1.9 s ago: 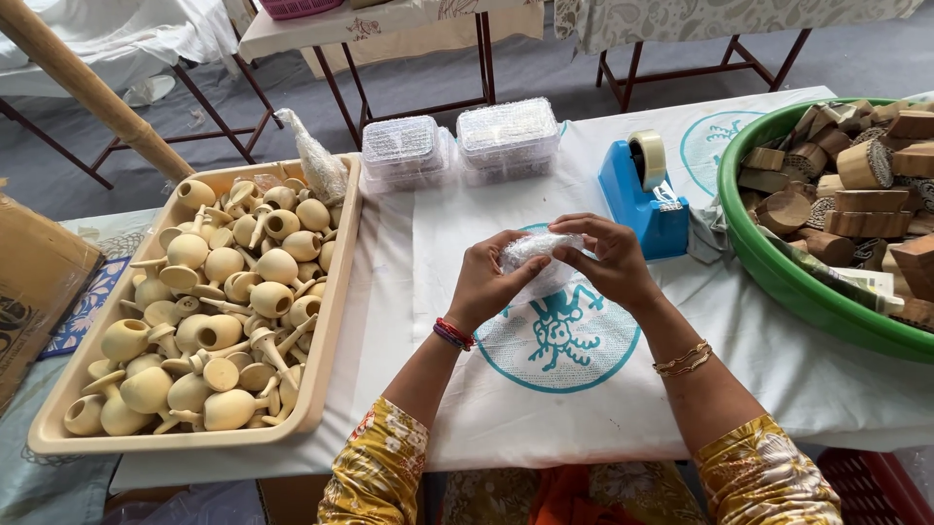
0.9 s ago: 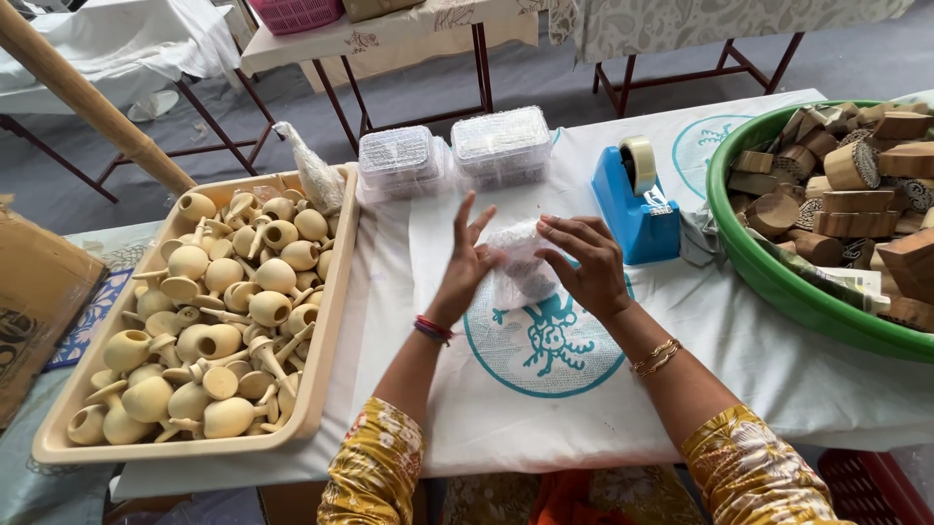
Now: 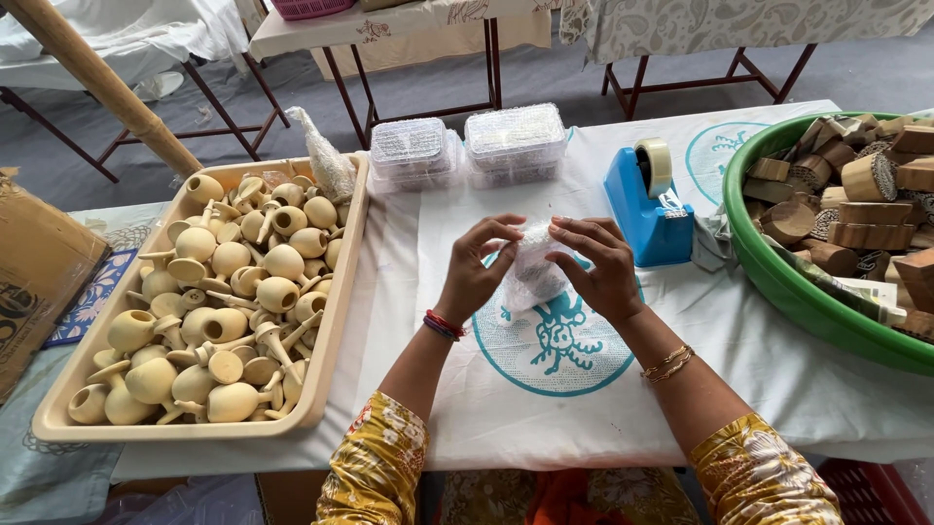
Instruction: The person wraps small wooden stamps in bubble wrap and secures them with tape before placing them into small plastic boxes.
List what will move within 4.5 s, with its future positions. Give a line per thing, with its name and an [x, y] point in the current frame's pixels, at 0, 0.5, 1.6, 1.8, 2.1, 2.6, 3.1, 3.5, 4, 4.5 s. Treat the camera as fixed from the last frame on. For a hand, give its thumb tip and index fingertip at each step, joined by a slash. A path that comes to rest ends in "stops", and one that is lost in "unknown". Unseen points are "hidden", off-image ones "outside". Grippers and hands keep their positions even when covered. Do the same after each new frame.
bubble-wrapped clear plastic box of wooden stamps: [534, 267] [545, 247] [574, 274] [572, 275] [566, 274] [559, 273] [557, 278] [555, 280] [554, 279] [549, 261]
left hand: [522, 248]/[524, 239] [541, 266]/[557, 245] [599, 333]/[616, 317] [599, 335]/[616, 317] [588, 320]/[608, 309] [581, 312]/[604, 301] [577, 306]/[602, 297] [576, 303]/[598, 291] [576, 304]/[597, 290] [555, 282]/[569, 263]
right hand: [546, 260]/[549, 231] [596, 229]/[610, 195] [686, 200]/[682, 199] [691, 197]/[687, 196] [692, 200]/[689, 207] [693, 209]/[691, 219] [703, 215]/[701, 223] [694, 227]/[696, 235] [697, 230]/[700, 236] [685, 236]/[683, 242]

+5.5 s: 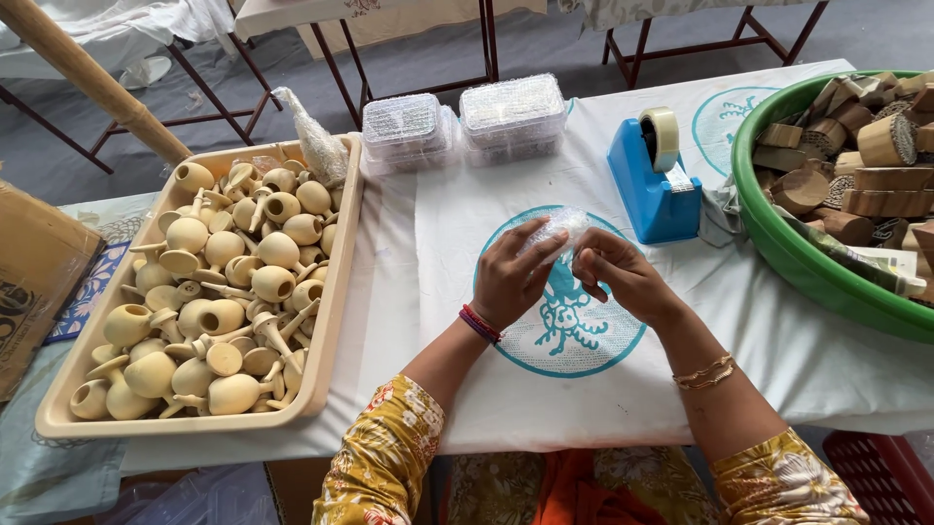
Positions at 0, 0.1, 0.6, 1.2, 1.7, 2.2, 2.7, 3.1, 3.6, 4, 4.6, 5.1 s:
strip of clear tape: [576, 245] [578, 236] [580, 231] [577, 232] [577, 232] [578, 234] [575, 233] [568, 230] [565, 228] [558, 235] [557, 237] hidden
left hand: [556, 255]/[567, 234] [556, 253]/[564, 231] [555, 250]/[562, 226] [559, 251]/[565, 226] [558, 250]/[563, 226] [559, 253]/[565, 228] [559, 252]/[564, 228] [557, 250]/[563, 224] [559, 255]/[568, 227] [549, 236]/[553, 227] [549, 249]/[555, 226] [554, 259]/[556, 235]
right hand: [591, 252]/[584, 267] [591, 243]/[584, 258] [588, 239]/[589, 258] [584, 240]/[579, 257] [584, 238]/[587, 248] [589, 243]/[598, 250] [592, 238]/[598, 243] [579, 239]/[585, 248] [575, 241]/[583, 253] [569, 244]/[586, 226] [567, 245]/[582, 237] [568, 245]/[587, 250]

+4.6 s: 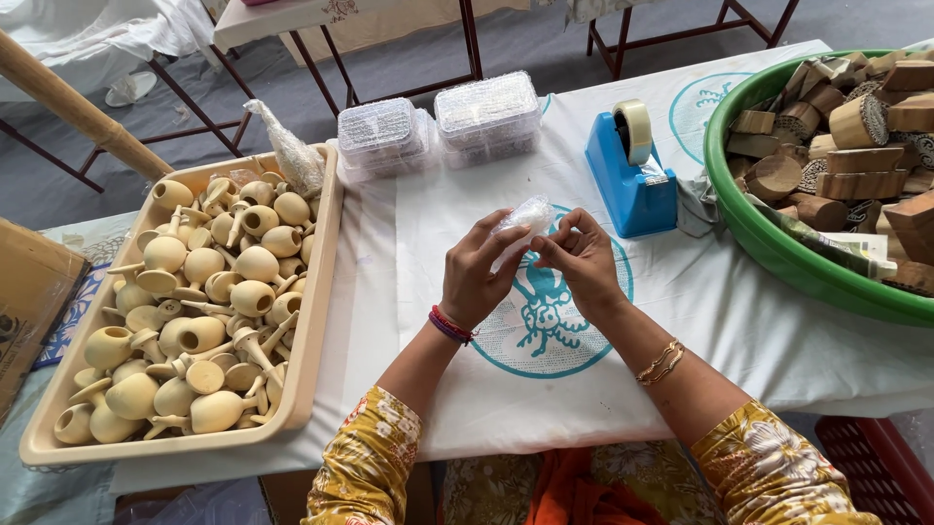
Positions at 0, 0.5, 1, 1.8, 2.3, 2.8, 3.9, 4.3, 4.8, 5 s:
bubble-wrapped clear plastic box of wooden stamps: [522, 227] [523, 236] [506, 236] [519, 225] [523, 250] [535, 252] [540, 256] [520, 247] stops
left hand: [523, 248]/[526, 225] [528, 258]/[528, 235] [499, 238]/[475, 192] [485, 235]/[472, 188] [463, 223]/[468, 200] [473, 228]/[481, 197] [506, 232]/[498, 210] [469, 220]/[461, 210] [454, 237]/[448, 213] [460, 249]/[461, 223]
right hand: [541, 243]/[556, 234] [542, 244]/[563, 247] [528, 261]/[551, 233] [534, 259]/[542, 229] [572, 222]/[559, 202] [579, 215]/[561, 205] [581, 219]/[571, 214] [531, 274]/[557, 208] [544, 297]/[554, 204] [559, 263]/[564, 188]

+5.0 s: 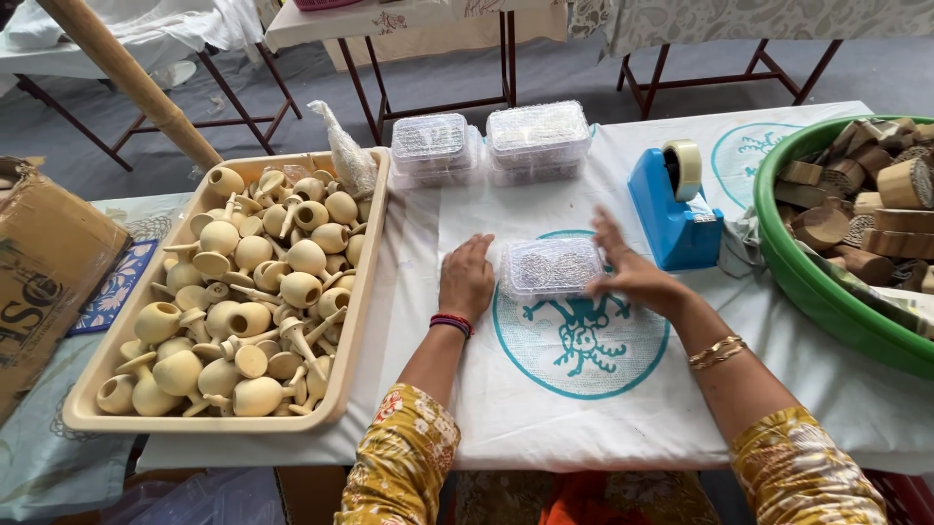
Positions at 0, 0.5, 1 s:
bubble-wrapped clear plastic box of wooden stamps: [552, 268] [555, 265] [540, 248]
left hand: [485, 260]/[489, 234] [516, 256]/[496, 292] [490, 239]/[494, 249]
right hand: [590, 284]/[598, 209] [599, 259]/[595, 269] [574, 252]/[575, 237]

